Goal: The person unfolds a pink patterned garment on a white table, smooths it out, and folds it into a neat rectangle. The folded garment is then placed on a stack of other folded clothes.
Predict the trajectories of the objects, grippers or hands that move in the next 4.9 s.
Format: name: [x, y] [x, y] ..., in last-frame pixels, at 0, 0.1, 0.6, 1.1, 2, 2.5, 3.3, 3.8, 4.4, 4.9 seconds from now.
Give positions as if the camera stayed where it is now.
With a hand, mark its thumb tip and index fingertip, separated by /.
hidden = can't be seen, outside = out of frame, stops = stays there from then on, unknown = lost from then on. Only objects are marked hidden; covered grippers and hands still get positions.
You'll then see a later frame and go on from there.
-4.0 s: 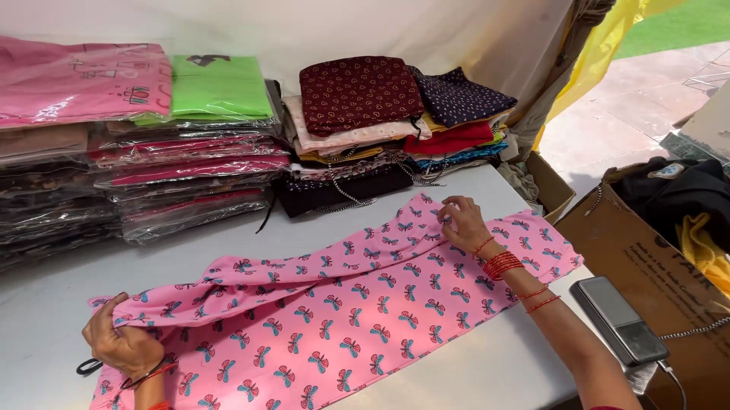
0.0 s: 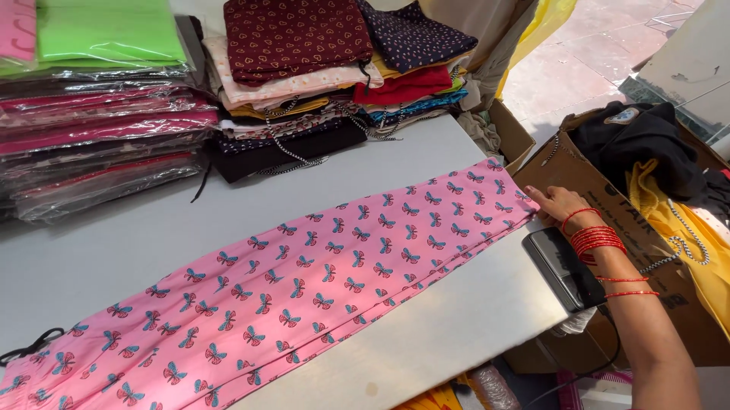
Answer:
pink butterfly-print pants: [285, 290] [284, 293] [284, 290] [329, 295] [323, 289] [326, 287] [309, 277] stops
left hand: [59, 373]/[23, 387] [63, 392]/[25, 409] outside [21, 346]/[10, 335] [176, 298]/[202, 288] [164, 280]/[146, 268] [178, 273]/[170, 265] [177, 269]/[166, 265] [248, 271]/[228, 239] [221, 317]/[211, 281]
right hand: [529, 192]/[540, 203] [521, 203]/[545, 211] [527, 197]/[539, 202] [515, 154]/[524, 153] [486, 189]/[495, 177] [477, 188]/[474, 180] [505, 211]/[496, 199] [499, 198]/[489, 189] [430, 207]/[437, 172] [479, 185]/[498, 167]

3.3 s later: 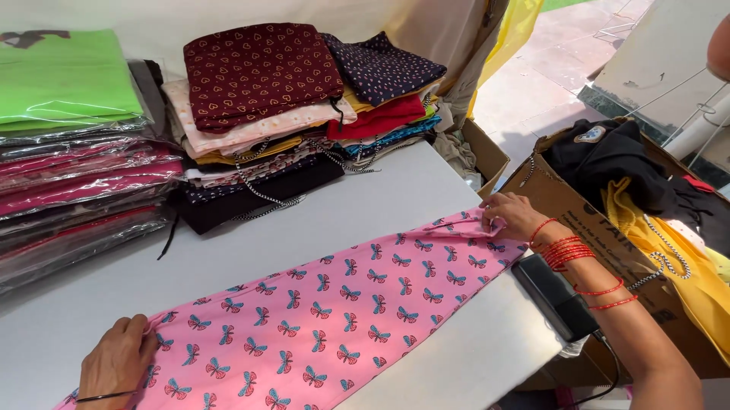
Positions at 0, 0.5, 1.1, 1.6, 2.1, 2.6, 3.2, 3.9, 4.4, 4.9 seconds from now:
pink butterfly-print pants: [297, 325] [297, 326] [299, 324] [298, 326] [293, 336] [286, 334] [294, 347] [310, 332] [311, 334] [305, 322]
left hand: [152, 335]/[142, 327] [151, 331]/[139, 327] [230, 329]/[205, 296] [204, 379]/[190, 340] [222, 361]/[186, 321] outside [266, 330]/[263, 297] [227, 386]/[177, 357] outside [129, 359]/[139, 327]
right hand: [493, 235]/[483, 224] [485, 222]/[475, 213] [417, 239]/[421, 203] [464, 210]/[481, 189] [441, 213]/[468, 187] [462, 221]/[485, 203] [357, 275]/[351, 240] [336, 334]/[311, 303] [333, 373]/[301, 350] outside/[138, 409]

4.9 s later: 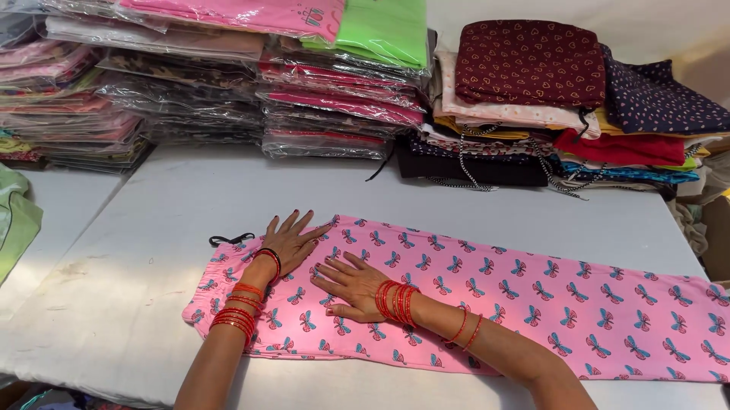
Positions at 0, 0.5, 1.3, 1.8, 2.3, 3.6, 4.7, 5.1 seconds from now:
pink butterfly-print pants: [439, 296] [435, 304] [419, 306] [427, 305] [418, 305] [426, 300] [366, 282] [363, 282]
left hand: [314, 243]/[327, 226] [318, 236]/[323, 214] [359, 259]/[356, 231] [346, 246]/[341, 216] [380, 247]/[377, 222] [357, 227]/[351, 201] [402, 281]/[403, 259] [377, 265]/[371, 235]
right hand: [328, 314]/[313, 275] [302, 408]/[266, 401] [588, 288]/[599, 260] [622, 278]/[668, 259] [636, 277]/[673, 267] [690, 323]/outside [519, 291]/[519, 261] [521, 286]/[522, 257]

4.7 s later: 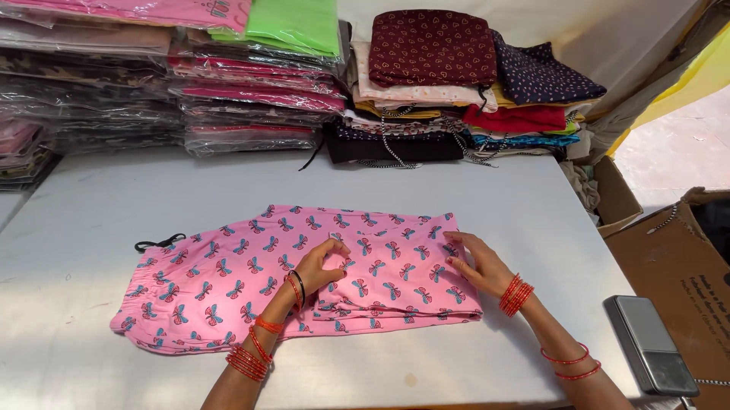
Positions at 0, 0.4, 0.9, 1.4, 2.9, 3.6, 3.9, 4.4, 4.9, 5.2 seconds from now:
pink butterfly-print pants: [308, 277] [304, 277] [304, 278] [302, 278] [298, 286] [300, 288] [300, 288] [298, 289] [297, 287] [294, 283]
left hand: [344, 270]/[343, 249] [316, 258]/[307, 229] [318, 242]/[315, 239] [319, 270]/[311, 262] [304, 252]/[316, 240] [311, 256]/[314, 250] [318, 269]/[319, 265] [337, 251]/[338, 236] [338, 266]/[321, 249] [332, 257]/[317, 248]
right hand: [450, 261]/[448, 234] [452, 257]/[451, 230] [423, 228]/[424, 223] [404, 237]/[397, 227] [352, 357]/[321, 318] [342, 376]/[312, 321] [345, 390]/[311, 345] [371, 246]/[373, 239] [367, 245]/[375, 236] [367, 239]/[367, 229]

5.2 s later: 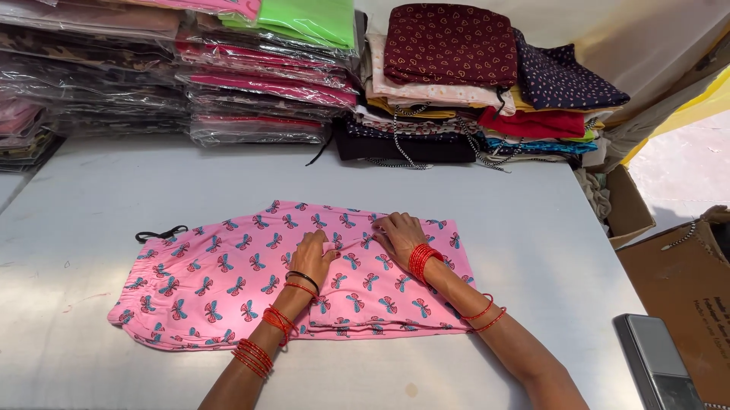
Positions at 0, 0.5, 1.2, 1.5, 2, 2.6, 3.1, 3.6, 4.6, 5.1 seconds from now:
pink butterfly-print pants: [300, 277] [303, 279] [306, 274] [306, 275] [305, 281] [296, 280] [297, 284] [309, 281] [339, 284] [338, 285]
left hand: [339, 253]/[325, 243] [390, 344]/[397, 309] [343, 262]/[311, 241] [340, 270]/[325, 252] [335, 232]/[327, 204] [324, 267]/[313, 223] [394, 229]/[395, 194] [474, 234]/[475, 175] [399, 289]/[391, 232] [366, 296]/[360, 236]
right hand: [375, 236]/[377, 226] [401, 256]/[391, 230] [448, 238]/[467, 208] [455, 249]/[466, 221] [368, 387]/[347, 337] [395, 378]/[385, 327] [359, 365]/[359, 310] [438, 287]/[444, 265] [469, 318]/[475, 323] [455, 331]/[481, 352]

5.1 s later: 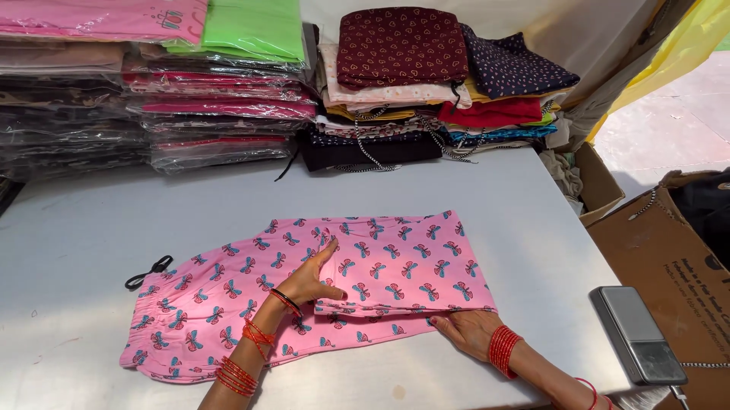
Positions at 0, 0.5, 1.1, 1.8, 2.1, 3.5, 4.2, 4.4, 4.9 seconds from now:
pink butterfly-print pants: [316, 290] [315, 291] [307, 288] [300, 283] [302, 284] [300, 293] [304, 291] stops
left hand: [344, 298]/[333, 239] [339, 304]/[329, 241] [439, 314]/[447, 291] [412, 296]/[421, 291] [371, 325]/[388, 293] [327, 264]/[306, 235] [375, 291]/[366, 255] [349, 306]/[327, 268] [326, 244]/[319, 224]
right hand: [436, 320]/[463, 337] [438, 331]/[455, 329] [422, 260]/[409, 236] [402, 217]/[395, 188] [366, 252]/[347, 235] [403, 232]/[408, 202] [394, 299]/[387, 261] [440, 293]/[441, 255] [447, 247]/[467, 247]

